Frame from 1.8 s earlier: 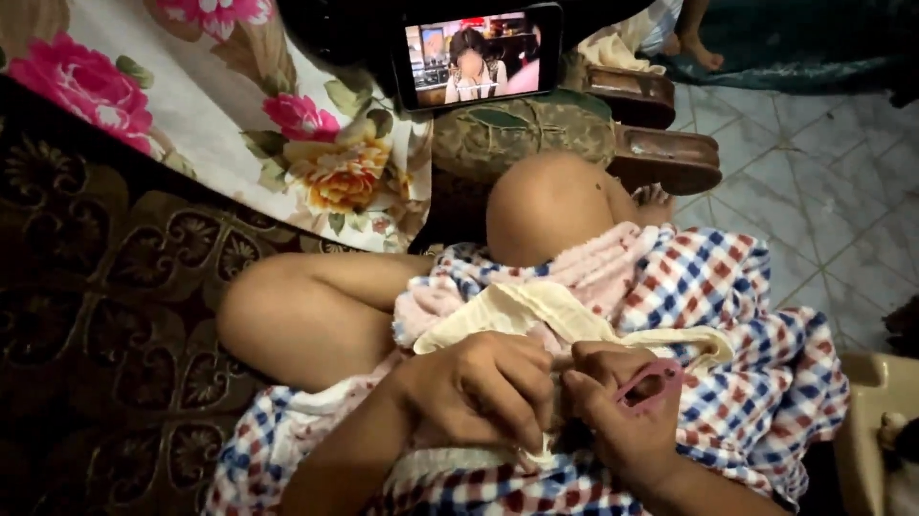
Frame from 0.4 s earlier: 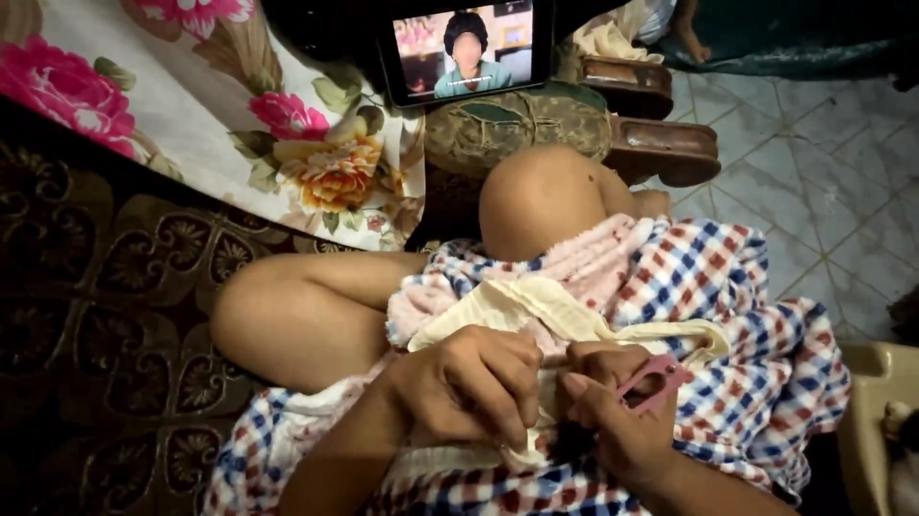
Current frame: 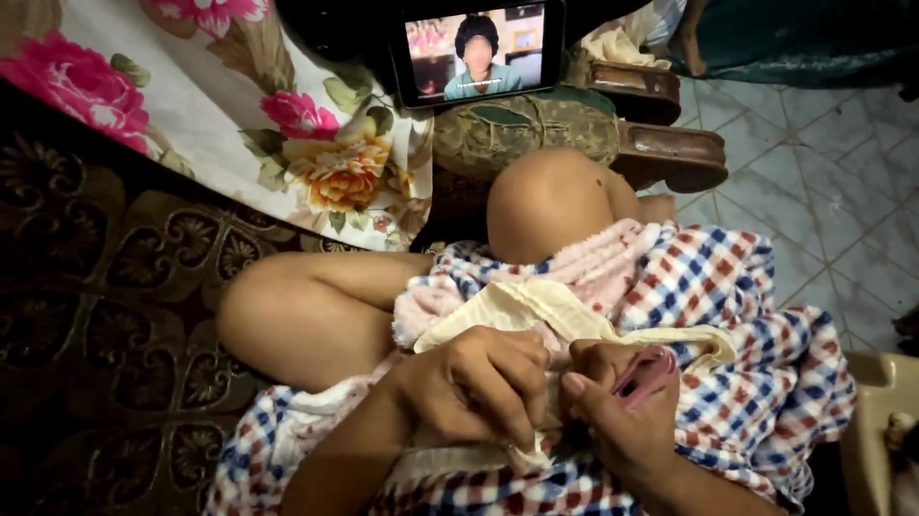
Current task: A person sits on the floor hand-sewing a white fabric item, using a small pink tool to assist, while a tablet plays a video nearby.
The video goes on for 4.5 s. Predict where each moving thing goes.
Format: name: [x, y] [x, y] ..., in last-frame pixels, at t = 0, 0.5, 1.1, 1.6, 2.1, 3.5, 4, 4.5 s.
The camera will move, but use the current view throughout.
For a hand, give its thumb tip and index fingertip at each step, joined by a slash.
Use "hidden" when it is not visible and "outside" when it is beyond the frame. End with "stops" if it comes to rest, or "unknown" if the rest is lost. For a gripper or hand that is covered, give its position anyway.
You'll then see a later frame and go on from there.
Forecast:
pink thread snips: [633, 386] [630, 391] [630, 393] [606, 379] [613, 382] hidden hidden [805, 397]
cream fabric strip: [531, 305] [530, 305] [528, 306] [525, 306] [524, 303] [569, 338] [593, 336] [564, 332]
left hand: [515, 441]/[520, 448] [515, 441]/[522, 449] [516, 453]/[514, 451] [507, 446]/[506, 448] [503, 430]/[500, 436] [608, 474]/[609, 468] [416, 422]/[430, 342] [651, 445]/[674, 429]
right hand: [571, 384]/[603, 414] [563, 388]/[598, 422] [568, 384]/[598, 419] [545, 381]/[579, 410] [554, 380]/[578, 414] [756, 445]/[756, 449] [873, 386]/[880, 366] [891, 383]/[790, 370]

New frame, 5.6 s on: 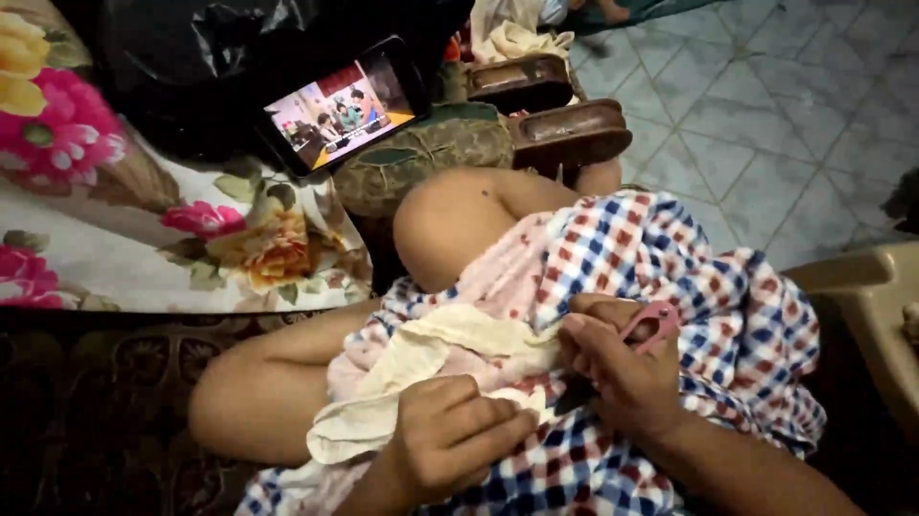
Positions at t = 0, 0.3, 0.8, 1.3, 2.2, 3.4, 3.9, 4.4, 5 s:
pink thread snips: [632, 344] [631, 347] [632, 349] [628, 346] [616, 337] [609, 332] [584, 351] [578, 328] [570, 340]
cream fabric strip: [445, 333] [446, 331] [445, 332] [443, 332] [437, 332] [435, 332] [431, 334] stops
left hand: [535, 436]/[531, 421] [531, 431]/[532, 418] [514, 420]/[524, 420] [514, 421]/[526, 424] [503, 424]/[508, 426] [499, 413]/[502, 420] [507, 443]/[532, 430] [493, 438]/[509, 437] [493, 433]/[508, 439]
right hand: [578, 321]/[565, 337] [572, 326]/[588, 374] [572, 324]/[593, 377] [580, 322]/[589, 372] [575, 307]/[581, 345] [565, 305]/[564, 340] [595, 271]/[599, 316] [524, 320]/[544, 369] [510, 336]/[530, 379]

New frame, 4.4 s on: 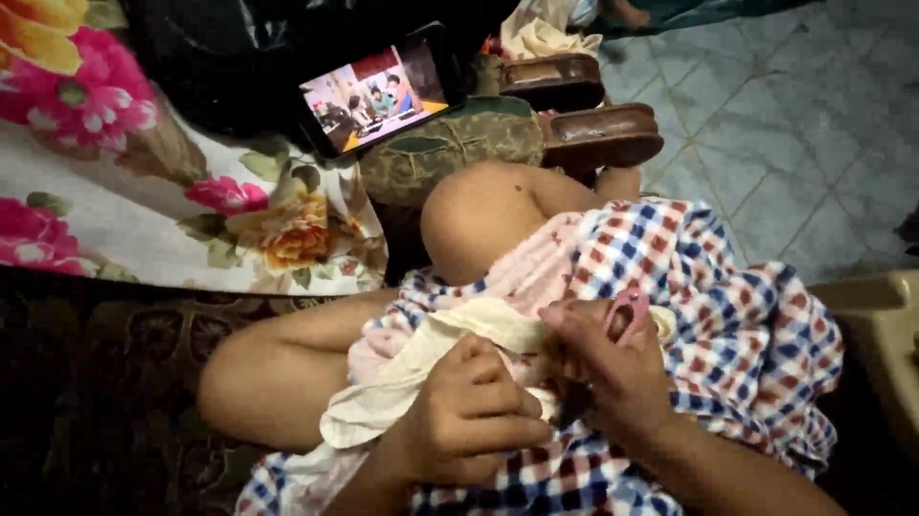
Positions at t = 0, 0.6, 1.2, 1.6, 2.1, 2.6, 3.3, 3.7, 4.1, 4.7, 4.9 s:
pink thread snips: [617, 330] [609, 341] [612, 340] [613, 338] [602, 345] [599, 345] [606, 340] [607, 341] [611, 343] stops
left hand: [526, 436]/[544, 435] [525, 430]/[543, 437] [524, 431]/[532, 438] [540, 434]/[533, 438] [536, 430]/[535, 440] [537, 431]/[531, 438] [535, 424]/[528, 431] [534, 422]/[525, 430] [535, 422]/[525, 431] [533, 423]/[519, 429] [532, 422]/[518, 428]
right hand: [561, 318]/[580, 370] [546, 333]/[563, 379] [551, 326]/[556, 372] [556, 331]/[581, 378] [539, 363]/[586, 378] [545, 372]/[584, 375] [557, 372]/[583, 379] [580, 372]/[593, 374] [564, 367]/[587, 379] [567, 390]/[585, 385] [560, 377]/[586, 376]

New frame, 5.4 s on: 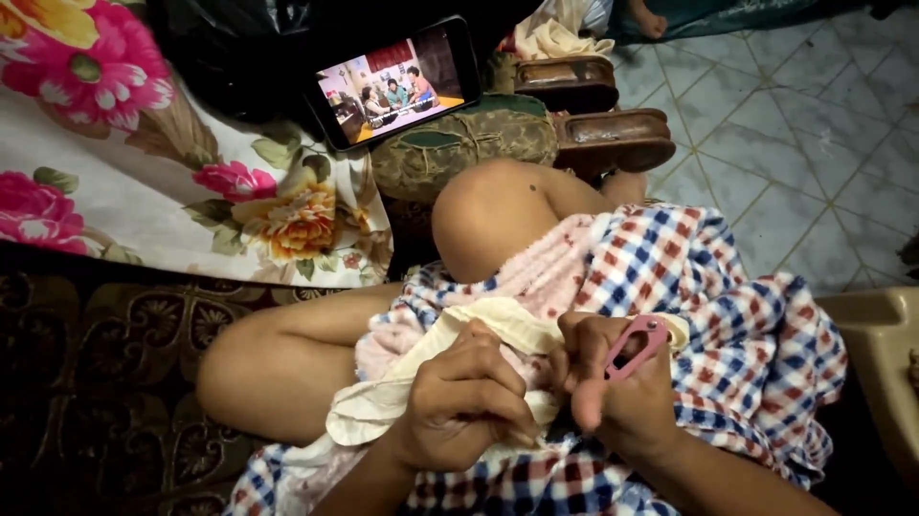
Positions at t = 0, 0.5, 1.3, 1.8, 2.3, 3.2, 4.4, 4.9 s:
pink thread snips: [622, 360] [620, 367] [625, 363] [616, 376] [618, 370] [611, 381] [613, 378] [604, 396]
right hand: [590, 416]/[586, 394] [596, 435]/[588, 403] [582, 402]/[587, 393] [599, 446]/[585, 406] [593, 411]/[580, 395] [592, 451]/[580, 410] [579, 421]/[576, 406] [577, 477]/[570, 421]

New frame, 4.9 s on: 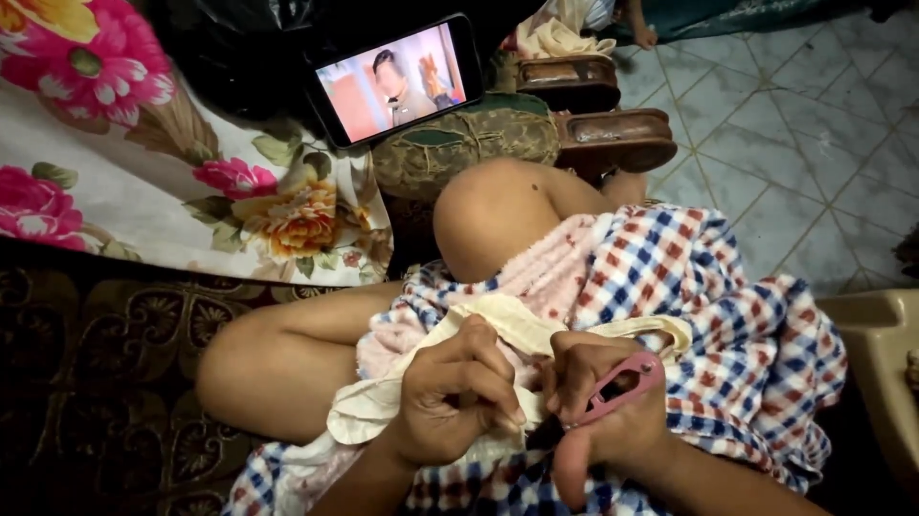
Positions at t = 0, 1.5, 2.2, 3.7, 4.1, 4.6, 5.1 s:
pink thread snips: [607, 396] [598, 395] [606, 403] [658, 446] outside [684, 515] [660, 509]
cream fabric strip: [478, 310] [480, 308] [483, 309] [490, 322] [496, 340] [492, 332] [521, 337]
checkered fleece blanket: [546, 477] [546, 477] [546, 477] [546, 477] [686, 474] [699, 450] [734, 470]
left hand: [526, 418]/[514, 422] [523, 413]/[510, 414] [522, 406]/[507, 411] [523, 430]/[499, 435] [537, 477]/[543, 481] [429, 481]/[447, 445] [593, 512]/outside
right hand: [580, 477]/[572, 421] [588, 458]/[566, 415] [578, 496]/[571, 429] [654, 460]/[601, 427] outside/[666, 490] [681, 509]/[664, 466] [646, 500]/[638, 487]

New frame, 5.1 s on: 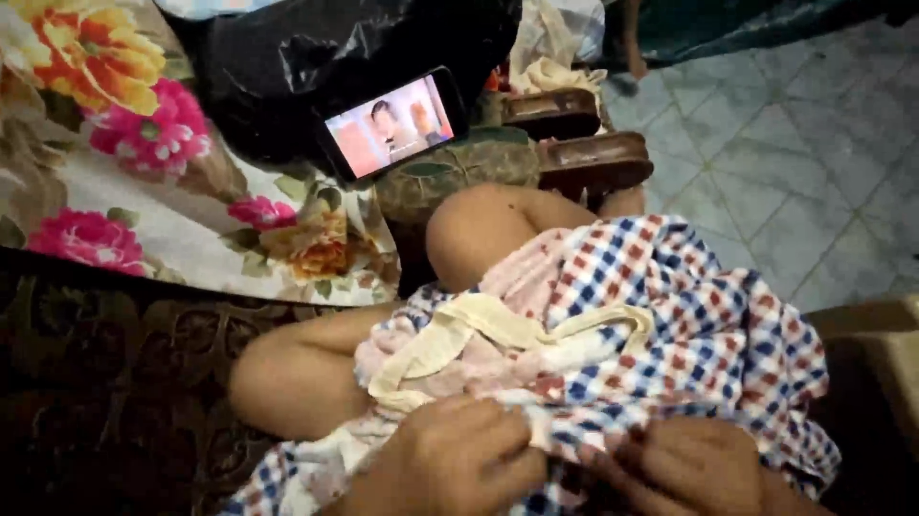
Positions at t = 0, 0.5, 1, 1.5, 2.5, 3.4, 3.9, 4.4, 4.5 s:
pink thread snips: [610, 470] [602, 411] [593, 355] [584, 356] [584, 359] [588, 361] [634, 334] [635, 435] [682, 418]
cream fabric strip: [474, 317] [451, 319] [449, 322] [439, 322] [446, 321] [444, 318] [444, 324] [438, 319] [438, 319]
checkered fleece blanket: [603, 394] [571, 405] [514, 432] [514, 432] [514, 432] [514, 432] [514, 432] [561, 395] [561, 395]
left hand: [532, 457]/[515, 460] [491, 455]/[493, 455] [517, 447]/[503, 448] [507, 448]/[501, 450] [509, 462]/[496, 465] [492, 474]/[474, 470] [396, 435]/[394, 427] [445, 470]/[485, 441] [477, 469]/[491, 456]
right hand: [601, 464]/[590, 450] [731, 418]/[715, 396] [567, 319]/[543, 332] [530, 352]/[564, 388] [525, 358]/[564, 390] [522, 360]/[572, 389] [588, 316]/[577, 350] [623, 438]/[594, 418] [683, 442]/[643, 415]

